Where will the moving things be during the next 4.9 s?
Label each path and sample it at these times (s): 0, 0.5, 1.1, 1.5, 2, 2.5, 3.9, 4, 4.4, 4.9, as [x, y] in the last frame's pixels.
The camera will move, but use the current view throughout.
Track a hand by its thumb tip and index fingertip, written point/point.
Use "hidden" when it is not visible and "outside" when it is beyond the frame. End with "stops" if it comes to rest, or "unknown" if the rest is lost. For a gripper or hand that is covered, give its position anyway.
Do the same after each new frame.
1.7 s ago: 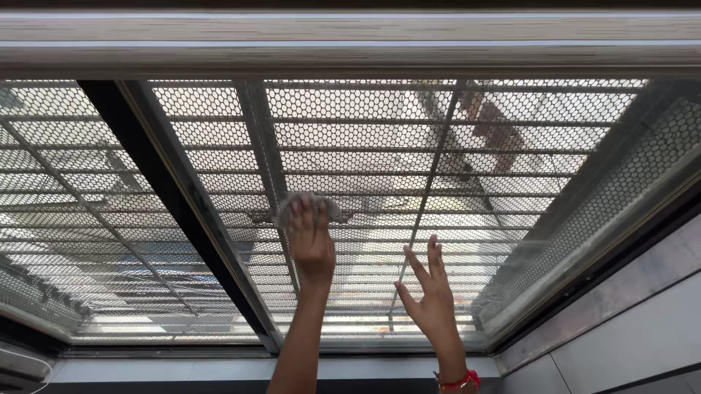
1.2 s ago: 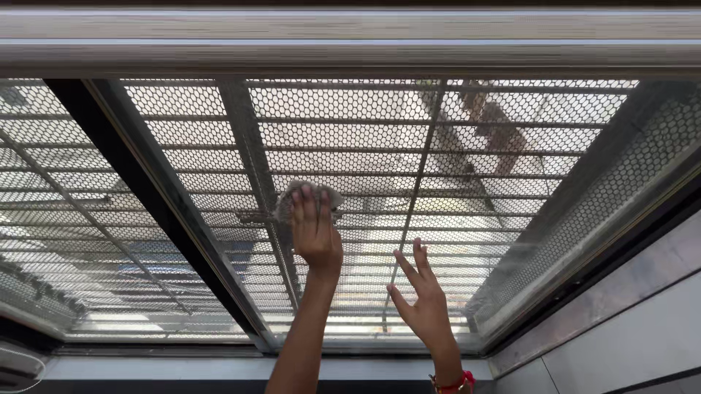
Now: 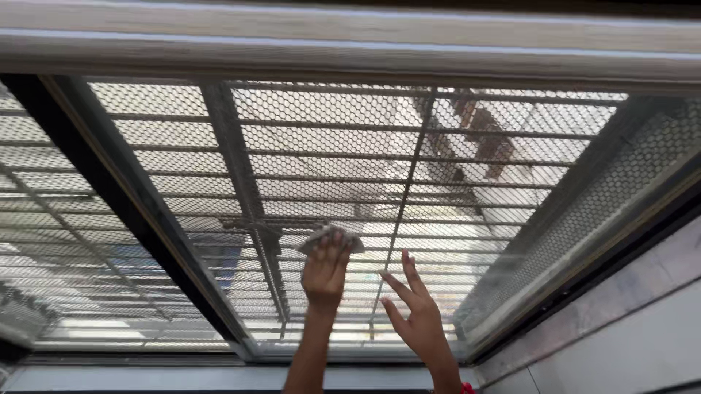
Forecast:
gray cleaning cloth: [331, 241] [352, 220] [350, 191] [409, 185] [193, 210] [410, 209] [436, 223] [433, 224] [433, 241] [449, 232]
left hand: [346, 244]/[351, 235] [367, 226]/[376, 214] [358, 205]/[363, 192] [412, 202]/[417, 187] [212, 216]/[207, 200] [409, 228]/[413, 211] [321, 309]/[319, 298] [318, 310]/[317, 300] [315, 311]/[315, 304] [307, 316]/[308, 308]
right hand: [382, 299]/[380, 272] [380, 301]/[379, 275] [382, 301]/[382, 277] [394, 290]/[394, 273] [398, 299]/[396, 284] [400, 303]/[399, 286] [409, 247]/[425, 237] [411, 239]/[436, 225] [424, 245]/[421, 230] [435, 239]/[453, 218]

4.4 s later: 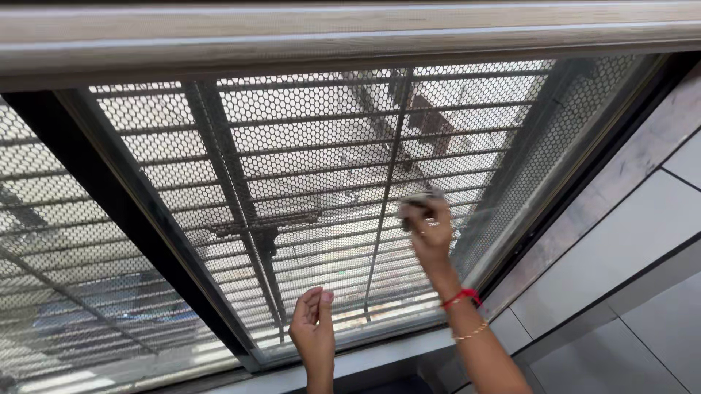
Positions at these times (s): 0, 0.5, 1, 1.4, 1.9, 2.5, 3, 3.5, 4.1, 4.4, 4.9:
gray cleaning cloth: [421, 210] [434, 198] [398, 196] [398, 194] [359, 218] [354, 187] [336, 207] [321, 234] [394, 213] [443, 197] [440, 203]
left hand: [326, 296]/[324, 292] [320, 303]/[318, 296] [303, 299]/[301, 294] [307, 304]/[303, 296] [310, 308]/[304, 298] [302, 317]/[297, 306] [300, 316]/[295, 305] [309, 320]/[304, 307] [331, 320]/[320, 303] [337, 291]/[321, 274] [388, 243]/[394, 193]
right hand: [412, 216]/[409, 202] [422, 207]/[435, 185] [385, 210]/[390, 195] [382, 205]/[386, 193] [357, 222]/[354, 208] [346, 196]/[350, 176] [329, 213]/[327, 195] [320, 232]/[319, 229] [388, 216]/[398, 201] [430, 205]/[443, 193] [436, 208]/[433, 200]

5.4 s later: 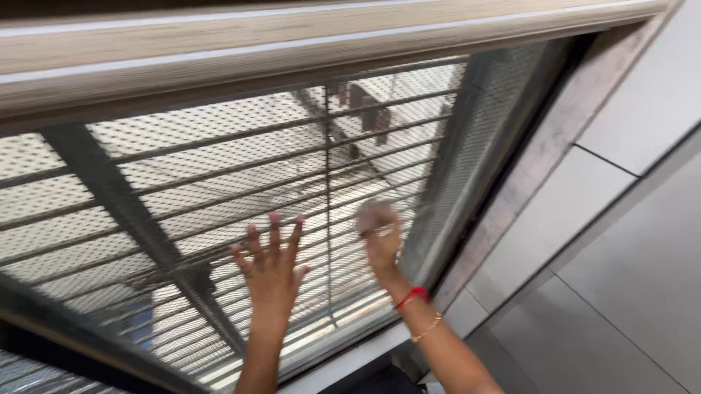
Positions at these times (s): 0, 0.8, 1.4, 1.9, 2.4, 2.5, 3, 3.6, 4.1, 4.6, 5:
gray cleaning cloth: [376, 218] [478, 146] [479, 156] [481, 173] [477, 177] [491, 157] [482, 157] [443, 194] [454, 186] [469, 176] [472, 175]
left hand: [308, 265]/[299, 220] [362, 244]/[367, 204] [362, 243]/[367, 200] [362, 241]/[366, 201] [360, 241]/[364, 201] [358, 243]/[364, 202] [356, 242]/[361, 203] [353, 246]/[359, 206] stops
right hand: [373, 219]/[371, 209] [469, 164]/[468, 147] [478, 171]/[474, 149] [485, 178]/[478, 160] [482, 181]/[479, 164] [491, 171]/[490, 156] [473, 167]/[474, 155] [453, 195]/[451, 181] [453, 192]/[450, 182] [460, 188]/[462, 175] [465, 187]/[464, 175]

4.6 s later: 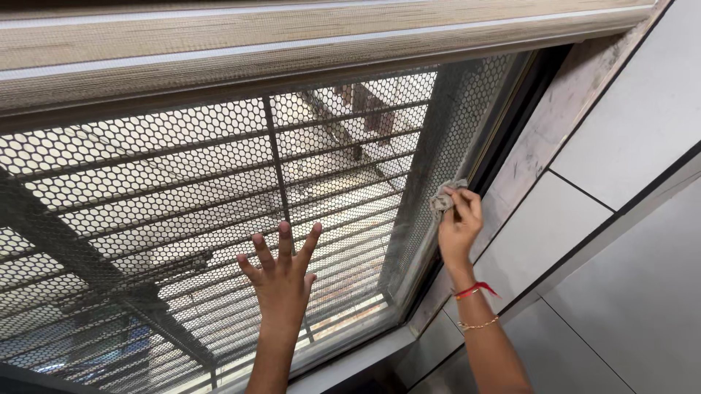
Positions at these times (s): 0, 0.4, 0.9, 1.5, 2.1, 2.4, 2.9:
gray cleaning cloth: [448, 196] [452, 194] [443, 195] [414, 231] [453, 185] [442, 212] [421, 214]
right hand: [438, 209]/[440, 195] [444, 207]/[442, 195] [441, 208]/[437, 192] [415, 229]/[414, 219] [449, 199]/[448, 185] [448, 216]/[443, 199] [424, 216]/[424, 208]

